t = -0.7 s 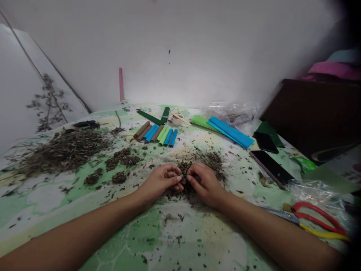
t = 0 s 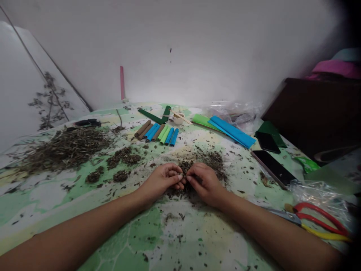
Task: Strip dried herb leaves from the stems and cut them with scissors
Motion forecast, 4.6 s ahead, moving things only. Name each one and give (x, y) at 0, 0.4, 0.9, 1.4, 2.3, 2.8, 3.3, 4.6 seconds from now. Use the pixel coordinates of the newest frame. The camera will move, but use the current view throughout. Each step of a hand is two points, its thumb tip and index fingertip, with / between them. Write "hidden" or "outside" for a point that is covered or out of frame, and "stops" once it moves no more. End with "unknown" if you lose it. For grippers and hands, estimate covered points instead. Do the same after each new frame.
left hand: (186, 177)/(182, 174) (184, 177)/(185, 173) (186, 177)/(183, 179) (185, 177)/(182, 179) (186, 181)/(184, 183) unknown
right hand: (189, 177)/(188, 181) (189, 175)/(189, 180) (189, 178)/(189, 182) (191, 175)/(192, 180) (188, 183)/(189, 186) (85, 133)/(85, 138) (172, 183)/(171, 181) (190, 177)/(188, 181)

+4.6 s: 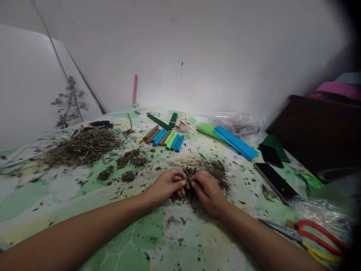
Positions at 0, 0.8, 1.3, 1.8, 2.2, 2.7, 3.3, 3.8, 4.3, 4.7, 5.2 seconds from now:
right hand: (193, 182)/(191, 187) (192, 184)/(192, 186) (193, 184)/(192, 186) (194, 180)/(198, 190) (191, 185)/(190, 187) (192, 183)/(193, 187) (193, 181)/(195, 188) (190, 186)/(189, 188) (195, 182)/(195, 186) (191, 185)/(192, 190) (191, 186)/(191, 189)

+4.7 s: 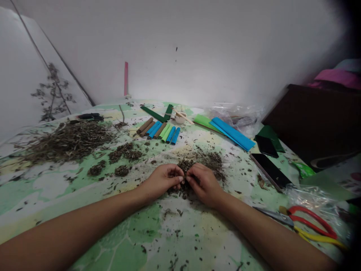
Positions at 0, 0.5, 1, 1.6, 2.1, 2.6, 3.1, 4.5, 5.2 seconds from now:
left hand: (185, 180)/(183, 178) (186, 179)/(184, 178) (185, 173)/(186, 173) (184, 179)/(185, 171) (185, 176)/(185, 171) (186, 176)/(185, 171) (186, 175)/(184, 174) stops
right hand: (188, 178)/(188, 182) (188, 178)/(188, 182) (190, 174)/(190, 179) (189, 174)/(189, 178) (185, 180)/(181, 179) (190, 174)/(191, 180) (190, 174)/(190, 178) stops

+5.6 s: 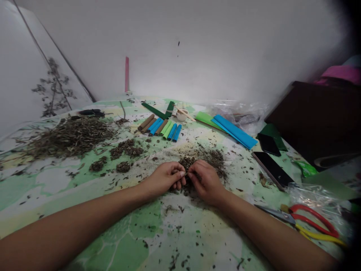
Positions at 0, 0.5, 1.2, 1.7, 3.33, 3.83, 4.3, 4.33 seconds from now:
scissors with red and yellow handles: (297, 221) (297, 221) (297, 221) (297, 221) (287, 215) (227, 203) (217, 200) (217, 200)
left hand: (188, 174)/(185, 175) (188, 173)/(186, 176) (184, 169)/(185, 164) (177, 155)/(176, 144) (188, 222)/(206, 221) (187, 183)/(194, 165) (190, 171)/(193, 173) (189, 170)/(192, 171)
right hand: (190, 174)/(190, 177) (189, 176)/(183, 169) (194, 166)/(193, 173) (231, 176)/(224, 168) (296, 229)/(291, 206) (236, 215)/(214, 197) unknown

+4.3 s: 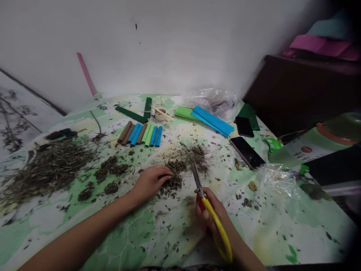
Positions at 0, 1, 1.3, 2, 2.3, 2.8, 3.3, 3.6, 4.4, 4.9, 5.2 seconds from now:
scissors with red and yellow handles: (195, 199) (185, 195) (189, 195) (191, 198) (191, 199) (196, 196) (218, 194) (224, 199) (212, 204) (192, 197) (191, 197)
pinch of dried herb leaves: hidden hidden hidden hidden hidden hidden hidden hidden (176, 168) (171, 178) (169, 178)
left hand: (172, 176)/(175, 176) (168, 178)/(165, 173) (169, 177)/(165, 174) (171, 185)/(166, 175) (172, 184)/(166, 175) (169, 188)/(174, 186) (171, 222)/(182, 207) (173, 189)/(179, 175) (177, 172)/(178, 177) (172, 179)/(172, 181) (168, 180)/(171, 180)

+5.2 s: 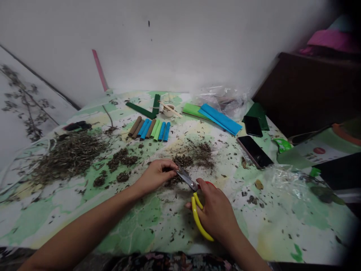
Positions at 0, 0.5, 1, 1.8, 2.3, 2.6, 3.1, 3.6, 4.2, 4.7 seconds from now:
scissors with red and yellow handles: (197, 190) (196, 191) (199, 190) (212, 189) (252, 177) (250, 177) (247, 178) stops
small dried herb cluster: (122, 177) (122, 177) (122, 177) (122, 177) (122, 177) (122, 177) (154, 174) (171, 178) (175, 179) (174, 180)
left hand: (177, 173)/(179, 173) (177, 172)/(177, 173) (178, 170)/(178, 170) (171, 161)/(173, 159) (128, 176)/(127, 171) (122, 182)/(120, 172) (154, 175)/(156, 173) (173, 172)/(175, 171) (175, 175)/(174, 175) (175, 175)/(174, 175)
right hand: (193, 199)/(196, 181) (193, 199)/(195, 185) (195, 199)/(198, 183) (214, 198)/(213, 176) (249, 182)/(252, 172) unknown

